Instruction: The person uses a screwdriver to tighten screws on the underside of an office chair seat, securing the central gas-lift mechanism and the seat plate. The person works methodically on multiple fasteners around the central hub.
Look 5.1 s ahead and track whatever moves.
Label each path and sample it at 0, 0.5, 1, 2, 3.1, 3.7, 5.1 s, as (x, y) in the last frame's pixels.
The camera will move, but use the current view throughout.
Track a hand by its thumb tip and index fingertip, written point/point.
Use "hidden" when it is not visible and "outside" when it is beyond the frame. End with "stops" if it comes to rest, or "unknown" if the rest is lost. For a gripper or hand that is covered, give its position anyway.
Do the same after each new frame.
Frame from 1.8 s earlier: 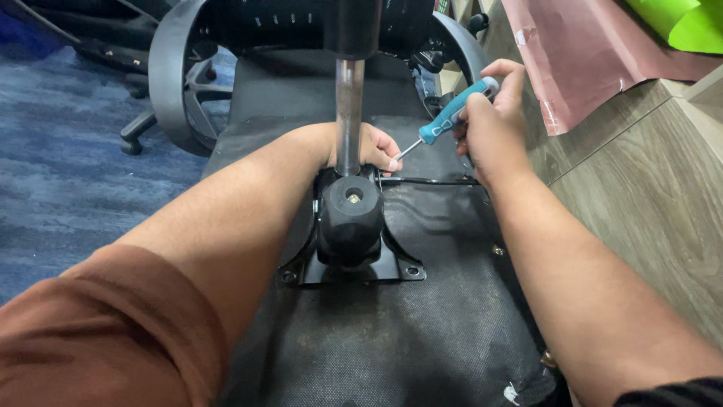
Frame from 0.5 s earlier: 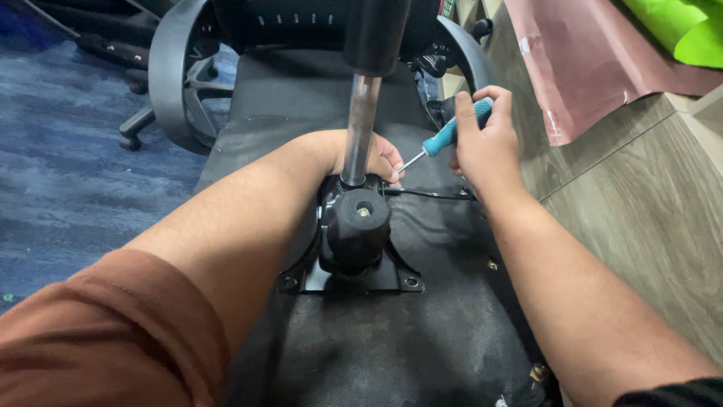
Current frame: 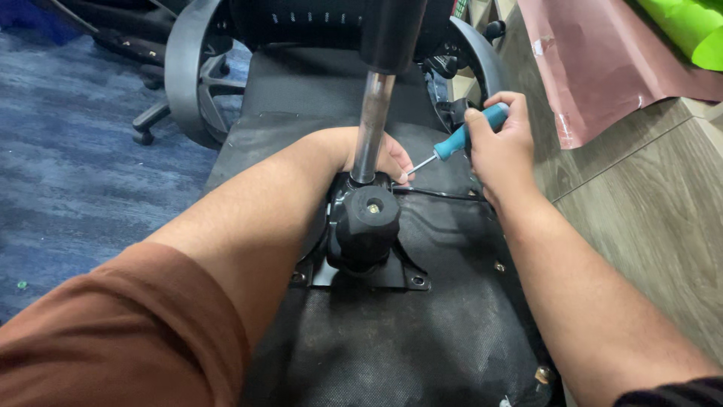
teal-handled screwdriver: (454, 142) (451, 138) (450, 140) (447, 137) (446, 139) (447, 136) (527, 158)
left hand: (404, 182)/(406, 180) (403, 183)/(407, 178) (400, 182)/(402, 180) (393, 178)/(395, 175) (395, 181)/(399, 178) (394, 181)/(399, 176) (331, 158)/(322, 128)
right hand: (472, 109)/(485, 100) (481, 109)/(486, 95) (476, 106)/(479, 104) (473, 109)/(481, 95) (474, 101)/(480, 108) (476, 109)/(479, 98) (579, 147)/(588, 146)

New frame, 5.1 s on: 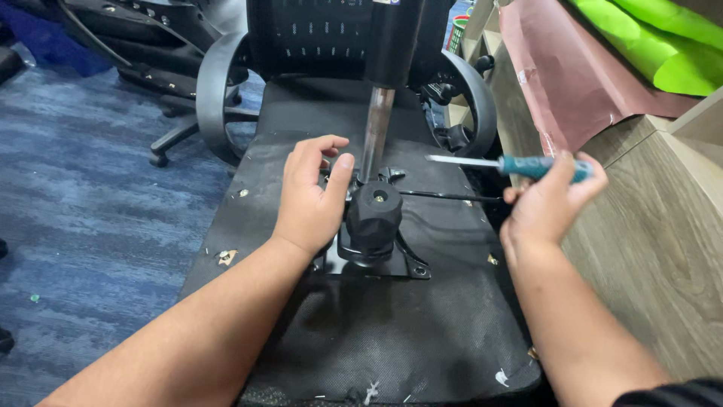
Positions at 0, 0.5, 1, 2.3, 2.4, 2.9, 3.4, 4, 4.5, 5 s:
teal-handled screwdriver: (520, 165) (490, 207) (480, 217) (476, 223) (475, 226) (479, 224) (480, 225) (488, 206) (503, 161) (436, 132)
left hand: (350, 161)/(343, 136) (469, 283)/(499, 229) (437, 268)/(450, 212) (450, 277)/(449, 226) (451, 277)/(449, 227) (438, 314)/(425, 259) (412, 319)/(405, 300) (344, 248)/(303, 235) (369, 289)/(331, 250) (369, 288)/(341, 249)
right hand: (565, 153)/(573, 154) (522, 184)/(535, 175) (505, 191)/(529, 181) (510, 206)/(517, 189) (506, 199)/(517, 189) (511, 210)/(524, 188) (510, 206)/(525, 186) (491, 189)/(549, 156) (517, 150)/(597, 120) (450, 124)/(524, 67)

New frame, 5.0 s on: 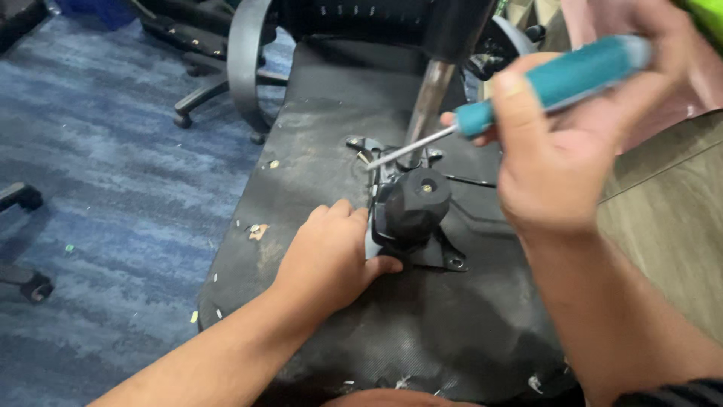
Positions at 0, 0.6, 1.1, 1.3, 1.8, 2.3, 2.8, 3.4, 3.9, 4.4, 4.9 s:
teal-handled screwdriver: (497, 111) (433, 156) (511, 122) (549, 102) (446, 80) (414, 93) (387, 77) (376, 70) (377, 69) (371, 69) (368, 67)
left hand: (395, 273)/(366, 230) (348, 226)/(332, 226) (345, 187)/(339, 185) (357, 169)/(352, 159) (350, 153)/(343, 137) (353, 150)/(347, 132) (353, 149)/(347, 130) (353, 148)/(347, 134) stops
right hand: (513, 103)/(623, 41) (433, 130)/(505, 78) (546, 84)/(563, 73) (595, 69)/(604, 71) (443, 65)/(471, 45) (428, 70)/(454, 47) (386, 57)/(395, 55) (379, 20)/(376, 32) (368, 14)/(371, 34) (360, 27)/(366, 24) (350, 32)/(369, 26)

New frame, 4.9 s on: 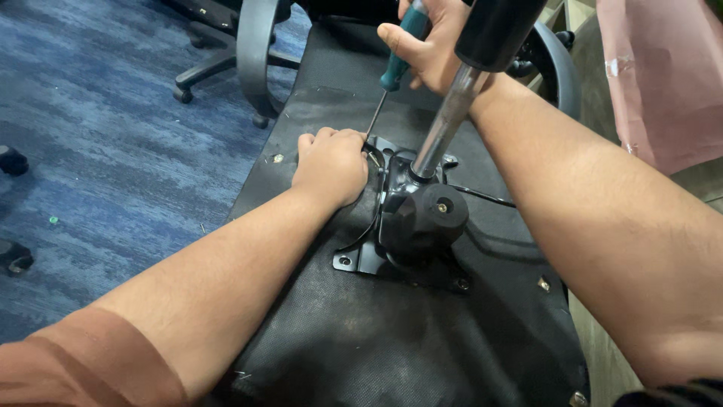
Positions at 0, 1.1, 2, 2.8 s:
teal-handled screwdriver: (394, 71) (400, 72) (556, 145) (541, 198)
left hand: (362, 154)/(365, 141) (364, 157)/(366, 142) (348, 196)/(323, 151) (288, 151)/(293, 117)
right hand: (381, 30)/(402, 26) (382, 24)/(414, 27) (608, 137)/(608, 143) (600, 132)/(580, 115)

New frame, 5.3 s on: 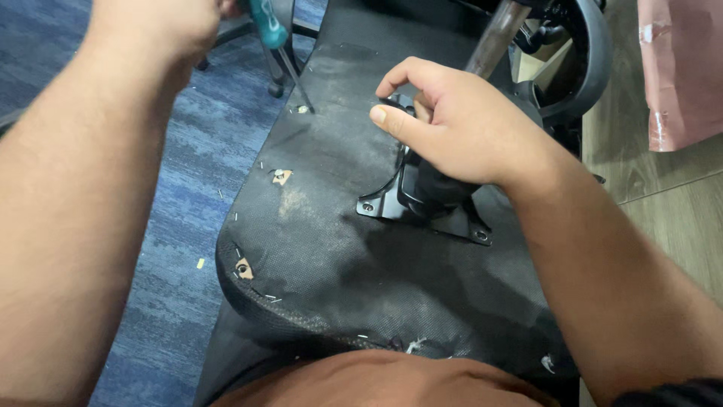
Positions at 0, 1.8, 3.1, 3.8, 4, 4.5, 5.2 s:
teal-handled screwdriver: (271, 32) (283, 45) (303, 24) (286, 26) (283, 28) (294, 30) (277, 31)
left hand: (223, 9)/(210, 18) outside outside outside outside outside outside

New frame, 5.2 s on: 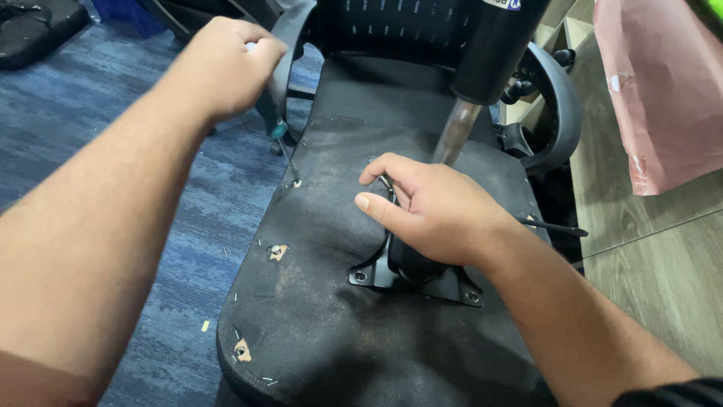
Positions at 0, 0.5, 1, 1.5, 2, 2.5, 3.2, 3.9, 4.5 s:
teal-handled screwdriver: (272, 119) (287, 111) (295, 121) (291, 111) (273, 114) (279, 116) (294, 127) (357, 182) (356, 184)
left hand: (277, 45)/(277, 55) (299, 89)/(298, 53) (333, 55)/(334, 66) (293, 70)/(301, 52) (285, 47)/(298, 42) (277, 82)/(279, 77) (328, 78)/(294, 80) (359, 203)/(365, 125) (306, 295)/(269, 219)
right hand: (359, 205)/(369, 182) (365, 203)/(369, 181) (364, 204)/(372, 182) (365, 202)/(372, 181) (366, 201)/(371, 180) (366, 204)/(371, 183) (365, 203)/(370, 180) (377, 188)/(375, 146) (377, 180)/(382, 148)

